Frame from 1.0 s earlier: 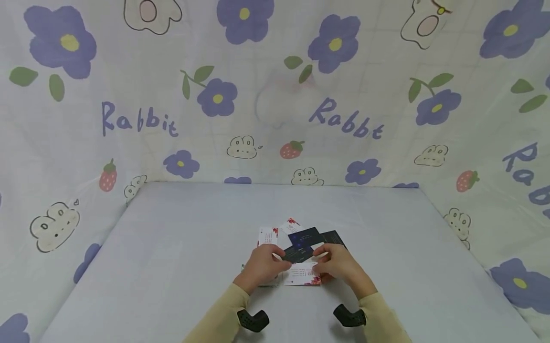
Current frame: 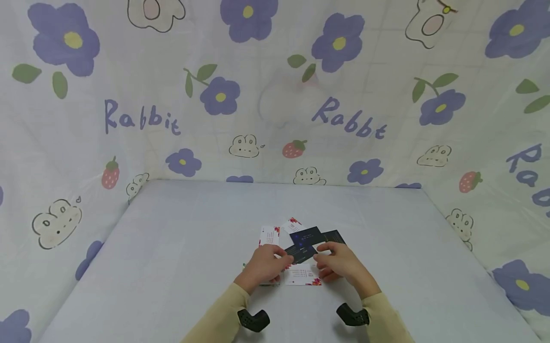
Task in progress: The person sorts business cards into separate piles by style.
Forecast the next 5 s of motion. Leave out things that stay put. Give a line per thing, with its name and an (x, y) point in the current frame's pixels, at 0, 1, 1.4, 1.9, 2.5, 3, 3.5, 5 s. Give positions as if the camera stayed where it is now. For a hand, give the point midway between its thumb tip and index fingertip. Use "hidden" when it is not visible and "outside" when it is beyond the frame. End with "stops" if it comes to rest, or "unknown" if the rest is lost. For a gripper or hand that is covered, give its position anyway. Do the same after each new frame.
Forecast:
white business card with red flowers: (270, 235) (270, 235) (270, 235) (270, 235) (270, 235) (270, 235) (270, 238) (271, 249)
left hand: (294, 251) (260, 222) (254, 220) (255, 221) (256, 222) (266, 229) (269, 234) (256, 223)
right hand: (316, 246) (339, 228) (339, 228) (338, 228) (336, 229) (307, 214) (269, 212) (288, 221)

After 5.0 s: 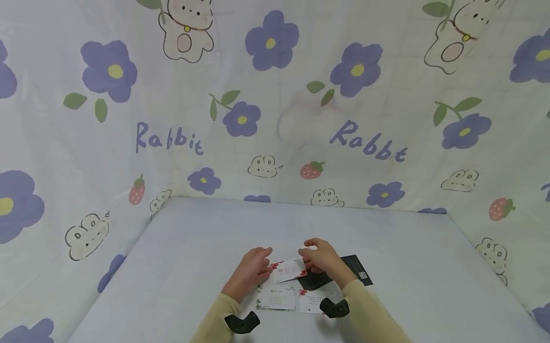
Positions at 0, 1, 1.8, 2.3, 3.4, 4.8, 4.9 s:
white business card with red flowers: (288, 270) (283, 272) (291, 266) (301, 269) (320, 289) (320, 301) (320, 301)
left hand: (272, 241) (270, 240) (273, 237) (282, 238) (300, 252) (306, 262) (307, 263)
right hand: (304, 240) (302, 248) (310, 246) (322, 249) (337, 261) (336, 266) (336, 266)

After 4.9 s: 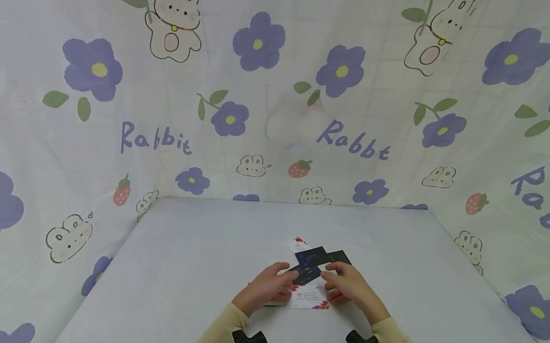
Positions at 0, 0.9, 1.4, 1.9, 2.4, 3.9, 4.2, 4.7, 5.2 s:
dark business card with blue pattern: (312, 256) (312, 256) (312, 256) (312, 256) (312, 256) (320, 261) (328, 265) stops
left hand: (296, 259) (283, 245) (272, 237) (273, 239) (274, 237) (298, 226) (300, 223) (294, 223) (286, 223)
right hand: (324, 262) (331, 255) (336, 251) (336, 251) (334, 251) (314, 231) (321, 230) (325, 227) (324, 227)

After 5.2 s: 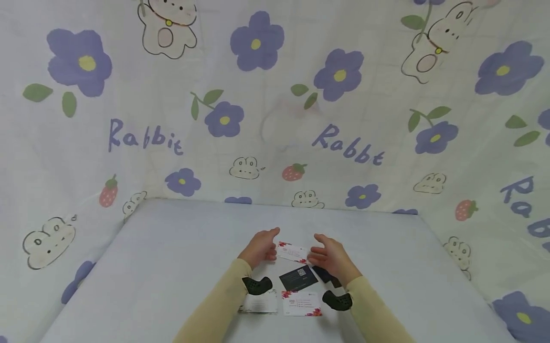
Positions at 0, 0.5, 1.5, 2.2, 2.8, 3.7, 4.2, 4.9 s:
white business card with red flowers: (292, 252) (292, 253) (294, 260) (301, 289) (303, 303) stops
left hand: (280, 226) (279, 227) (282, 243) (288, 271) (290, 285) (290, 281) (286, 271) (254, 247)
right hand: (318, 231) (316, 232) (312, 242) (315, 267) (320, 277) (320, 278) (321, 270) (334, 248)

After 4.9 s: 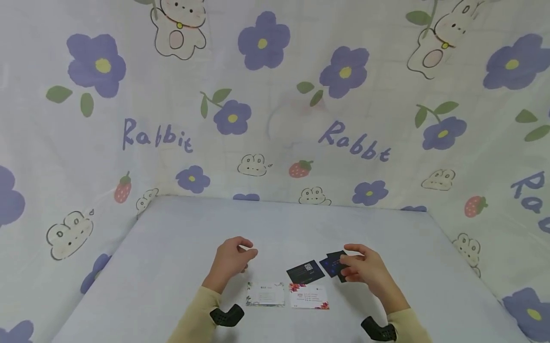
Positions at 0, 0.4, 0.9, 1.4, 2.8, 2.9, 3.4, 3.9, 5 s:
left hand: (261, 242) (259, 242) (262, 241) (273, 245) (292, 246) (291, 246) (287, 246) (291, 246) (298, 253)
right hand: (340, 244) (341, 244) (343, 245) (337, 245) (319, 243) (321, 243) (322, 243) (318, 250) (328, 252)

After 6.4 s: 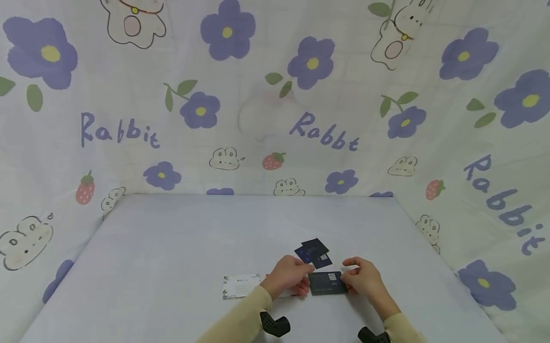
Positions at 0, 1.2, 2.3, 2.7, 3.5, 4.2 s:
left hand: (313, 263) (294, 249) (229, 234) (233, 235) (254, 237) (293, 237)
right hand: (342, 263) (337, 258) (324, 239) (326, 238) (326, 235) (318, 227)

